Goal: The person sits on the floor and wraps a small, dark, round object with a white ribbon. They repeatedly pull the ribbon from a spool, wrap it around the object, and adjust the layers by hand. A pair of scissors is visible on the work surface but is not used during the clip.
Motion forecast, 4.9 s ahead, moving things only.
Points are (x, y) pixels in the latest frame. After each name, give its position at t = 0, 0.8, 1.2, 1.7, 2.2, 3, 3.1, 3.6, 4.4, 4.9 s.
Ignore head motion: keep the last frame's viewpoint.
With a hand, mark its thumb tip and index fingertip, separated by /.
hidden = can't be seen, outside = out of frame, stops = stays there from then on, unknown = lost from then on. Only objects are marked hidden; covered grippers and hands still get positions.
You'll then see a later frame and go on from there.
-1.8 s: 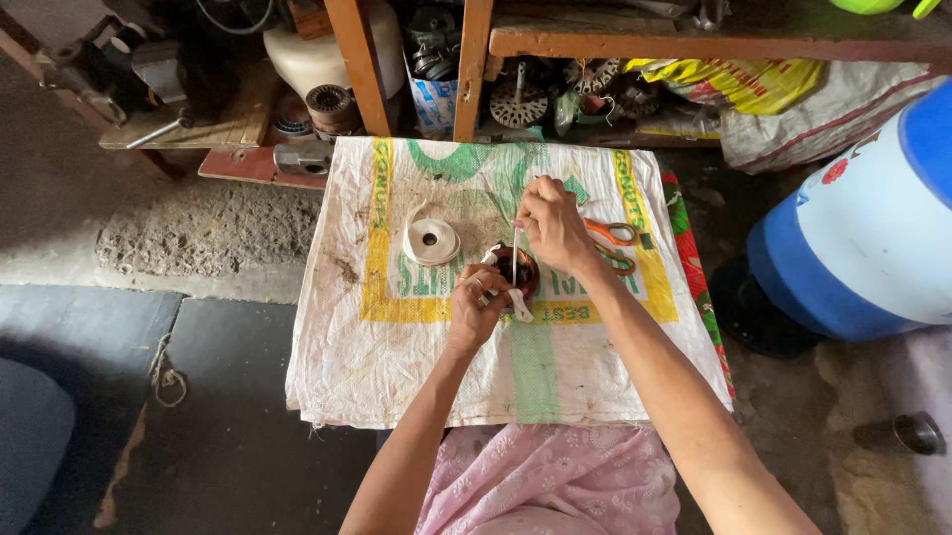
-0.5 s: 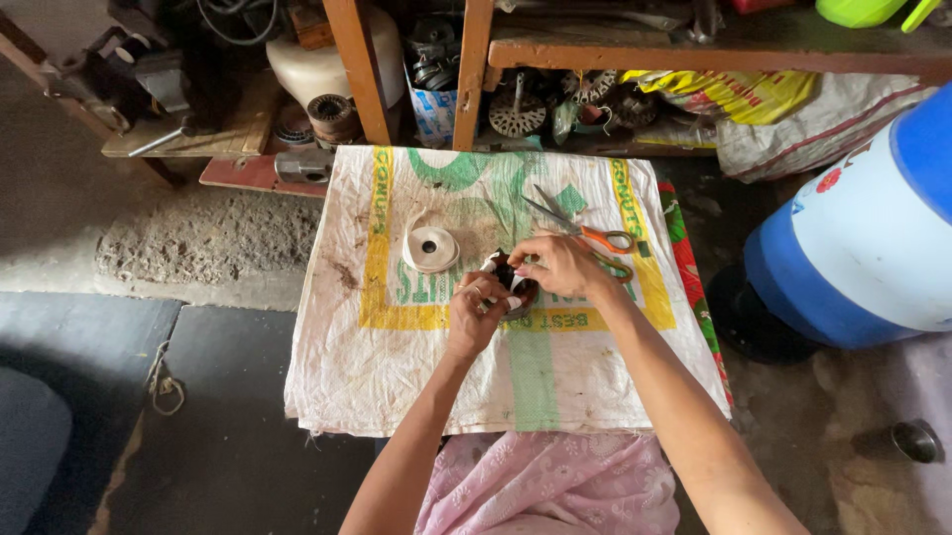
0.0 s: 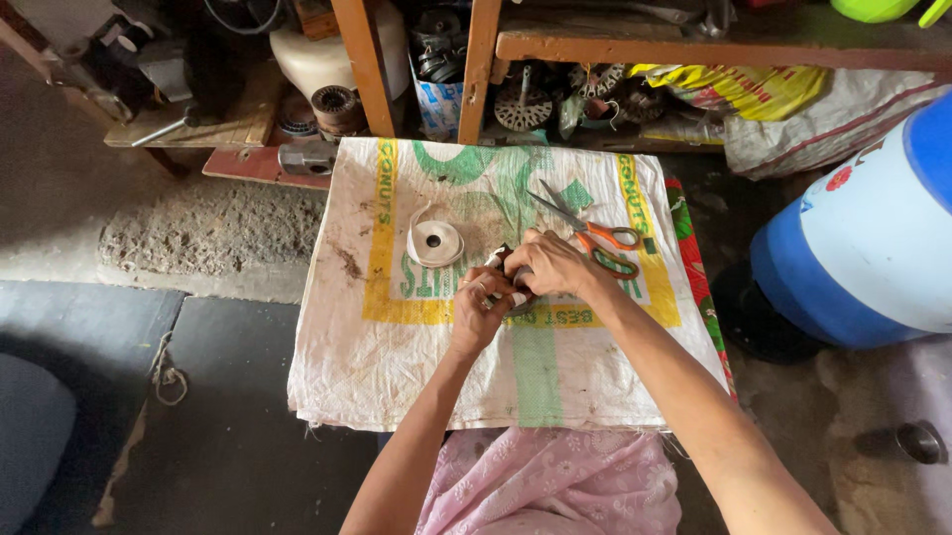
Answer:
strip of white ribbon: (519, 278) (521, 274) (523, 271) (521, 267) (521, 263) (519, 258) stops
right hand: (525, 280)/(510, 274) (523, 283)/(512, 281) (520, 289)/(511, 280) (512, 278)/(510, 273) (510, 269)/(516, 263) (507, 263)/(515, 256) (507, 262)/(515, 256) (506, 260)/(515, 257) stops

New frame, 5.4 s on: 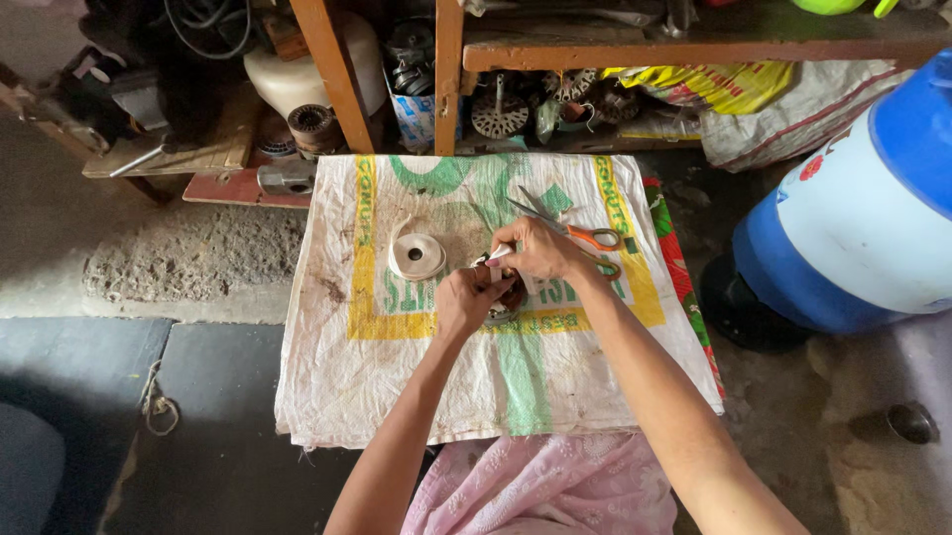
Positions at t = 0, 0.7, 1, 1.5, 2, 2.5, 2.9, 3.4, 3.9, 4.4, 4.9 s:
strip of white ribbon: (498, 259) (492, 275) (489, 272) (493, 276) (493, 279) (497, 277) stops
left hand: (509, 282)/(495, 291) (490, 267)/(483, 276) (491, 259)/(487, 264) (485, 283)/(467, 254) (501, 319)/(493, 308) (491, 319)/(497, 308) (494, 317)/(498, 316) (492, 319)/(498, 317) (503, 334)/(493, 292) (500, 312)/(495, 306) (491, 317)/(495, 314)
right hand: (494, 266)/(501, 258) (498, 289)/(503, 269) (490, 301)/(492, 293) (488, 283)/(492, 285) (485, 281)/(493, 282) (488, 278)/(503, 281) (491, 276)/(500, 284) stops

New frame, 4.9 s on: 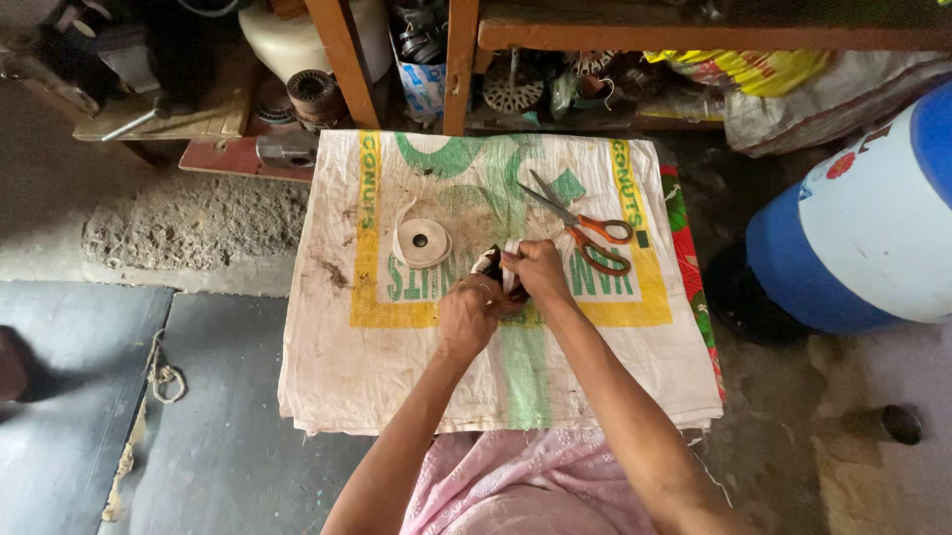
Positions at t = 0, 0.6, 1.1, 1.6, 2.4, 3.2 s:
strip of white ribbon: (510, 259) (513, 259) (513, 266) (513, 266) (547, 348) (553, 358)
right hand: (501, 256)/(504, 266) (505, 263)/(506, 269) (505, 281)/(502, 278) (508, 287)/(502, 276) (571, 361)/(572, 362) (569, 284)/(566, 277)

